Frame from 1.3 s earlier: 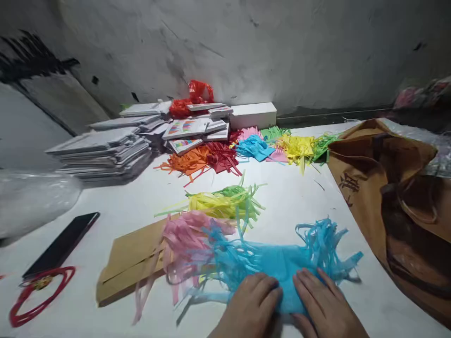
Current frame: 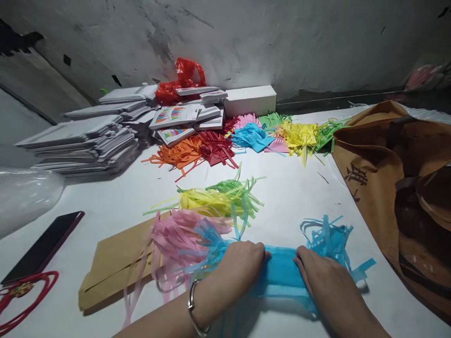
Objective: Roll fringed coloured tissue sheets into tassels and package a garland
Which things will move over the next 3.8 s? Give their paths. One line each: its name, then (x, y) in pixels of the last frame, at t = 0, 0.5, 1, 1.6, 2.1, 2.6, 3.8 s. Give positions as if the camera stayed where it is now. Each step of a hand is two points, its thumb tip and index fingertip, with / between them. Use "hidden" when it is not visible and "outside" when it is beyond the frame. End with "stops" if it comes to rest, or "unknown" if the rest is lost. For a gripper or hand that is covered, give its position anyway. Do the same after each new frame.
blue fringed tissue sheet: (282, 268) (287, 263) (281, 272) (277, 270) (274, 273) (281, 272) (283, 280)
left hand: (265, 253)/(258, 260) (277, 269)/(277, 257) (265, 276)/(264, 283) (261, 262)/(255, 269) (265, 274)/(266, 282) (260, 270)/(261, 273) (264, 279)/(266, 283)
right hand: (300, 256)/(301, 263) (303, 281)/(291, 279) (306, 281)/(299, 283) (300, 268)/(290, 267) (291, 283)/(279, 285) (300, 259)/(300, 268) (310, 291)/(295, 286)

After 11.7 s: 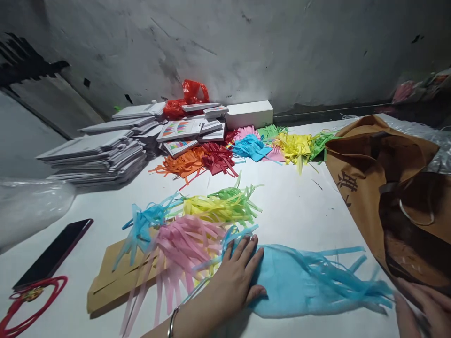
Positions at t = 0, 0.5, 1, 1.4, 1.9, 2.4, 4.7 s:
blue fringed tissue sheet: (289, 280) (270, 276) (272, 278) (268, 275) (263, 279) (268, 280) (266, 293)
left hand: (264, 290)/(264, 251) (253, 299)/(254, 268) (249, 274)/(249, 282) (250, 265)/(249, 271) (235, 282)/(251, 267) (249, 279)/(250, 290) (242, 284)/(246, 289)

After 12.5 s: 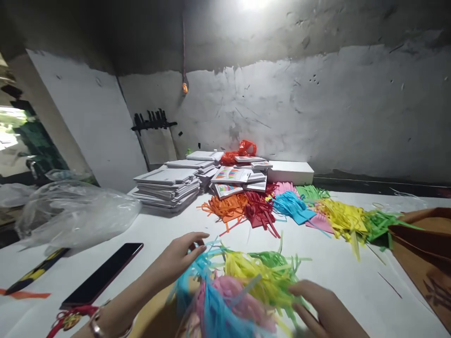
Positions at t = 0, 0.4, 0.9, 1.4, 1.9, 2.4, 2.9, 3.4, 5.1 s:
dark red fringed tissue sheet: (259, 210) (259, 210) (258, 210) (260, 210) (261, 210) (261, 211) (259, 210) (265, 207) (376, 296)
left hand: (206, 244)/(211, 238) (239, 228)/(237, 229) (256, 226)/(255, 226) (258, 220)/(257, 219) (256, 219)/(256, 219) (257, 221)/(256, 220) (260, 225)/(262, 227) (267, 219)/(265, 219) (283, 232)/(283, 218)
right hand: (293, 303)/(285, 296) (243, 221)/(248, 217) (257, 219)/(260, 219) (256, 222)/(258, 222) (254, 225)/(258, 223) (258, 222)/(261, 223) (262, 217)/(264, 221) (270, 212)/(270, 215) (386, 295)/(389, 309)

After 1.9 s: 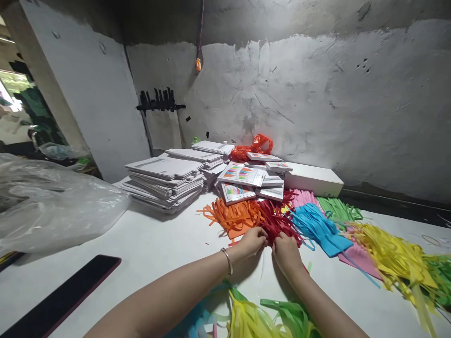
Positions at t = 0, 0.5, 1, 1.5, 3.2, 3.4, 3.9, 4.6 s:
dark red fringed tissue sheet: (278, 225) (277, 226) (277, 226) (285, 224) outside outside hidden hidden
left hand: (272, 238)/(271, 236) (273, 241)/(271, 239) (280, 252)/(282, 254) (289, 244)/(286, 243) (327, 283)/(322, 256) outside unknown
right hand: (269, 246)/(274, 244) (274, 242)/(278, 244) (281, 239)/(283, 244) (296, 237)/(294, 239) outside unknown

